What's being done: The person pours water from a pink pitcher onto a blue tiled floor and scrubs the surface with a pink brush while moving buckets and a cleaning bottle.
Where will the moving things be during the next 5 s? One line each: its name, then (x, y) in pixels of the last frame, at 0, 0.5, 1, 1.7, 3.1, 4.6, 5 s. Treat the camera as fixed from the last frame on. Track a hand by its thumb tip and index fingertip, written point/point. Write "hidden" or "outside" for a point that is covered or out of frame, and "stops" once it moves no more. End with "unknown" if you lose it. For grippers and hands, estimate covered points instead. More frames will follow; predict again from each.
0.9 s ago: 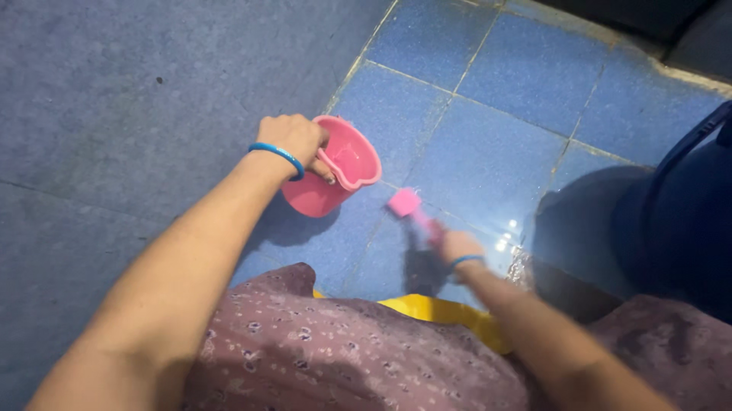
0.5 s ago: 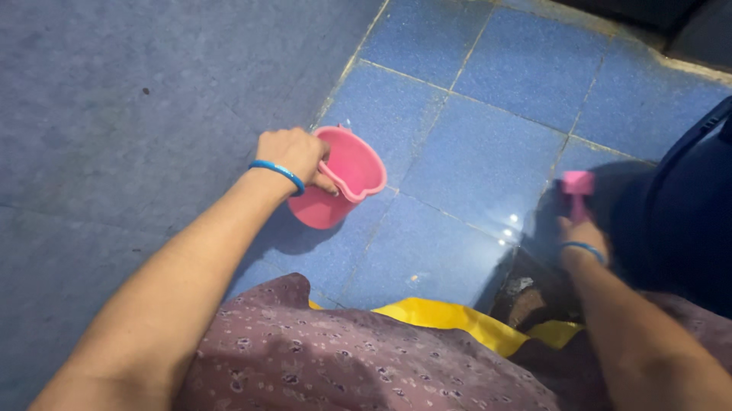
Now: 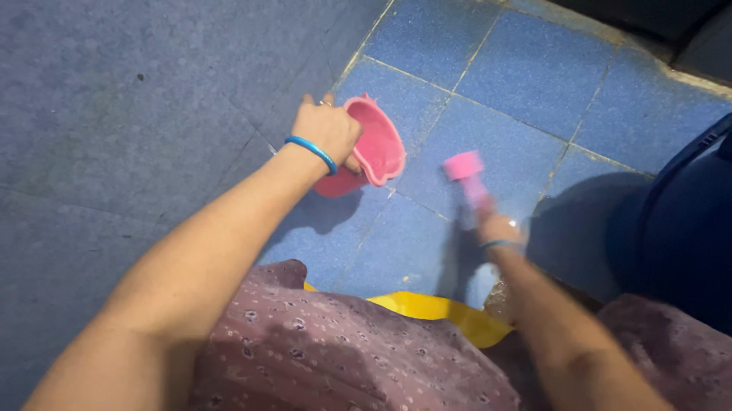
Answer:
pink plastic pitcher: (364, 146) (376, 135) (346, 134) (301, 150) (276, 123) (337, 114) (325, 115)
pink scrub brush: (470, 182) (375, 205) (521, 161) (555, 130) (351, 144) (347, 205) (582, 175)
left hand: (353, 176)/(338, 139) (362, 162)/(357, 128) (338, 160)/(319, 125) (297, 173)/(276, 142) (274, 155)/(257, 119) (326, 146)/(318, 114) (316, 153)/(302, 116)
right hand: (478, 203)/(491, 219) (395, 232)/(397, 220) (514, 185)/(524, 183) (544, 146)/(550, 153) (364, 162)/(374, 173) (374, 234)/(369, 215) (560, 193)/(565, 203)

